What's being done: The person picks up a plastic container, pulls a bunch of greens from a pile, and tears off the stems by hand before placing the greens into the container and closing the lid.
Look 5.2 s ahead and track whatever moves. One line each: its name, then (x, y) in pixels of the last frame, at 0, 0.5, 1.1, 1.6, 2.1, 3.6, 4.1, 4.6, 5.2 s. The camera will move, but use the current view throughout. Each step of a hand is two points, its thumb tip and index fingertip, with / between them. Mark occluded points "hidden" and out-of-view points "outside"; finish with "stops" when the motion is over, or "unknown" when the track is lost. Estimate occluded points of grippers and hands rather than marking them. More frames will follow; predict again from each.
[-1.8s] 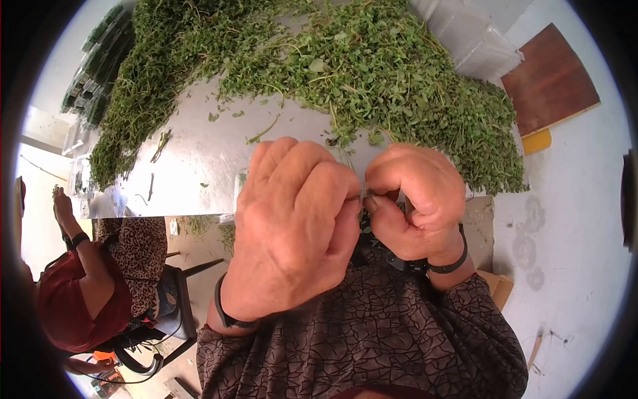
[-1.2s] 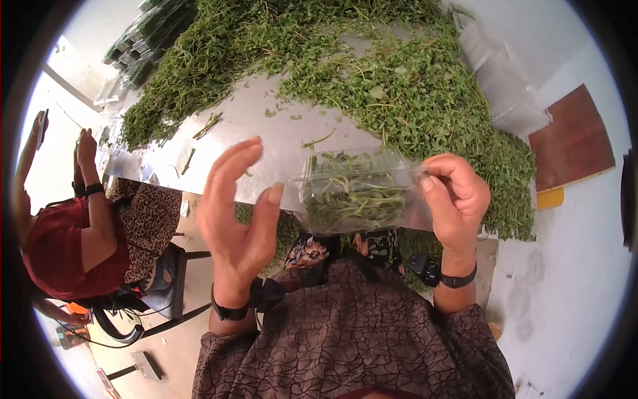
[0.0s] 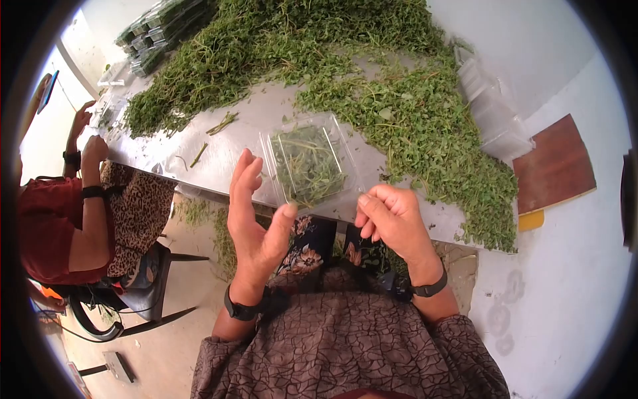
clear clamshell container filled with greens: (307, 165) (311, 155) (274, 135) (208, 104) (209, 110) stops
empty clear clamshell container: hidden hidden hidden hidden hidden (501, 118) (500, 117) (500, 111) (525, 77)
left hand: (290, 202)/(256, 160) (339, 223)/(348, 193) (318, 181)/(326, 155) (229, 131)/(238, 112) (290, 160)/(291, 138) (290, 160)/(291, 150) stops
right hand: (361, 197)/(360, 216) (377, 198)/(372, 217) (371, 213)/(364, 223) (366, 218)/(362, 224) (377, 208)/(379, 202) (514, 130)/(512, 131) (515, 131)/(512, 126) (525, 123)/(525, 121) (559, 125)/(553, 122)

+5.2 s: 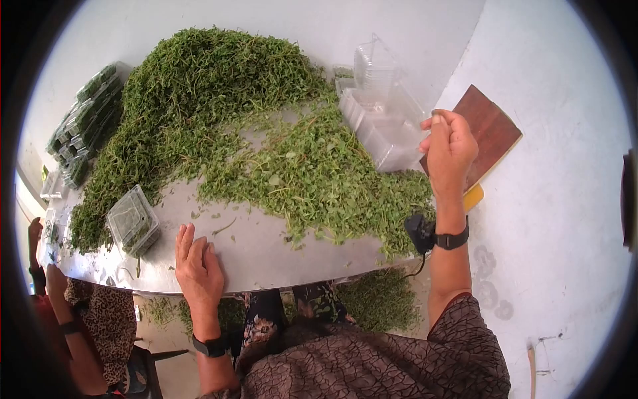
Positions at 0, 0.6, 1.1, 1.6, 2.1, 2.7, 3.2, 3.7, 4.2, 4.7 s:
empty clear clamshell container: (384, 90) (265, 203) (206, 235) (203, 242) (221, 244) (242, 242) (250, 242) (244, 241) (244, 249) (253, 232)
left hand: (204, 249)/(202, 241) (278, 269)/(252, 236) (209, 273)/(178, 243) (182, 270)/(197, 250) (187, 278)/(206, 257) (196, 264)/(214, 253) (185, 262)/(206, 243) (167, 272)/(186, 248) (198, 303)/(188, 274) (210, 306)/(195, 279)
right hand: (435, 116)/(429, 115) (335, 187)/(319, 193) (304, 222)/(294, 210) (291, 246)/(296, 228) (288, 250)/(293, 230) (320, 241)/(313, 236) (325, 242)/(329, 252) (328, 242)/(328, 252) (322, 236)/(321, 247) (319, 231)/(322, 218)

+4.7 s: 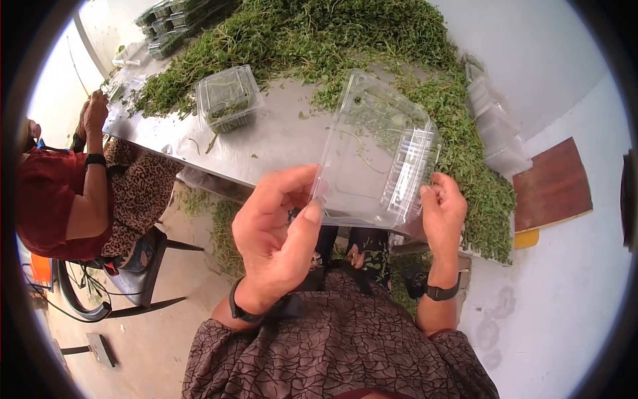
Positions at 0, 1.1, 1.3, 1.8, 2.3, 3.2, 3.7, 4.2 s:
empty clear clamshell container: (377, 155) (354, 156) (361, 154) (409, 152) (427, 165) (403, 154) (352, 145) (325, 138)
left hand: (311, 206)/(311, 169) (268, 179)/(268, 157) (276, 183)/(273, 158) (338, 218)/(324, 174) (352, 220)/(359, 185) (352, 217)/(365, 179) (269, 171)/(260, 146) (239, 155)/(237, 141)
right hand: (423, 187)/(429, 177) (422, 183)/(431, 172) (428, 180)/(434, 171) (370, 201)/(374, 186) (381, 212)/(373, 205) (380, 208)/(370, 206) (419, 182)/(431, 168) (391, 184)/(406, 164)

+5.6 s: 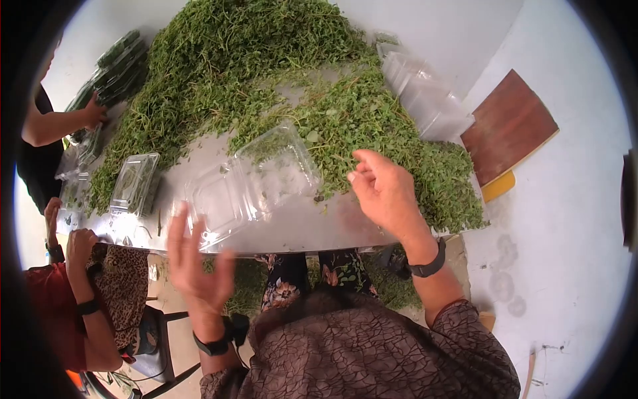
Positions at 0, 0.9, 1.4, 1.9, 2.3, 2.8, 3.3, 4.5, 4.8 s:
left hand: (223, 245)/(203, 217) (208, 218)/(216, 199) (227, 220)/(231, 196) (245, 220)/(236, 200) (250, 219)/(238, 209) (254, 226)/(240, 212) (252, 222)/(240, 211) (243, 215)/(243, 199) (241, 215)/(240, 194)
right hand: (352, 175)/(358, 157) (377, 121)/(383, 97) (383, 94)/(377, 86) (345, 93)/(350, 76) (345, 89)/(347, 78) (251, 102)/(239, 91) (255, 106)/(241, 105) (369, 113)/(362, 97) (371, 136)/(368, 104)

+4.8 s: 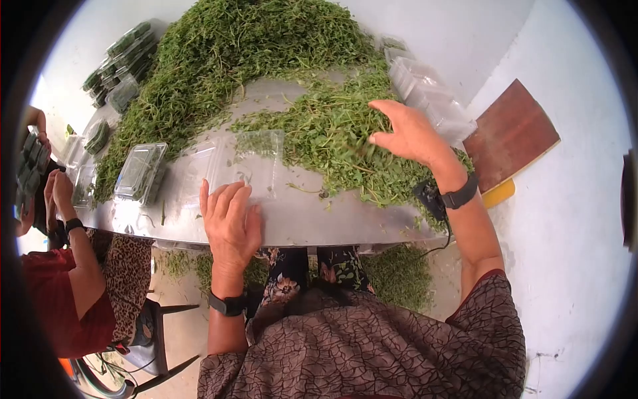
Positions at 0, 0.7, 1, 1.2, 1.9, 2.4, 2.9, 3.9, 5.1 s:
bunch of leafy greens: hidden hidden hidden hidden (354, 139) (352, 143) (312, 156) (317, 175) (332, 175)
left hand: (247, 207)/(248, 187) (250, 210)/(246, 186) (251, 208)/(246, 185) (250, 209)/(247, 185) (283, 206)/(279, 177) (351, 178)/(314, 145) (331, 157)/(335, 147) (310, 149)/(323, 152) (354, 174)/(352, 162)
right hand: (377, 138)/(375, 107) (369, 146)/(368, 132) (375, 149)/(375, 124) (369, 158)/(368, 111) (379, 135)/(378, 123) (360, 152)/(358, 142) (331, 189)/(326, 143) (360, 186)/(355, 172) (362, 167)/(361, 162)

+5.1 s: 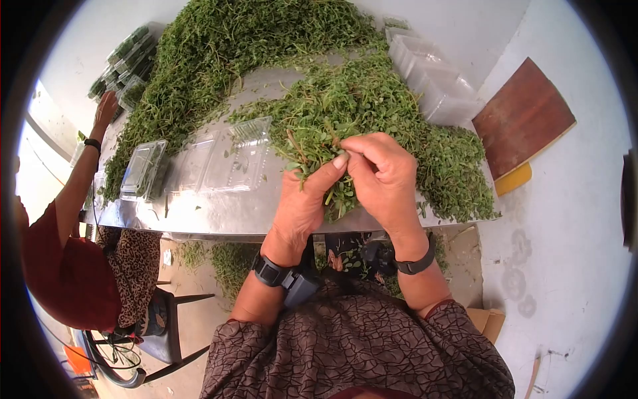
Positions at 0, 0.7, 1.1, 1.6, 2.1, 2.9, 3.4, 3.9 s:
bunch of leafy greens: (317, 160) (305, 165) (300, 168) (297, 162) (302, 156) (278, 151) (265, 157) (294, 162)
left hand: (340, 157)/(340, 144) (305, 150)/(313, 144) (297, 150)/(306, 142) (291, 145)/(300, 134) (316, 147)/(319, 129) (246, 123)/(263, 119) (236, 133)/(246, 129) (316, 151)/(317, 128)
right hand: (350, 149)/(347, 144) (357, 154)/(347, 149) (354, 165)/(352, 164) (368, 133)/(366, 129) (332, 148)/(323, 129) (315, 189)/(320, 151) (363, 164)/(360, 153) (339, 150)/(346, 155)

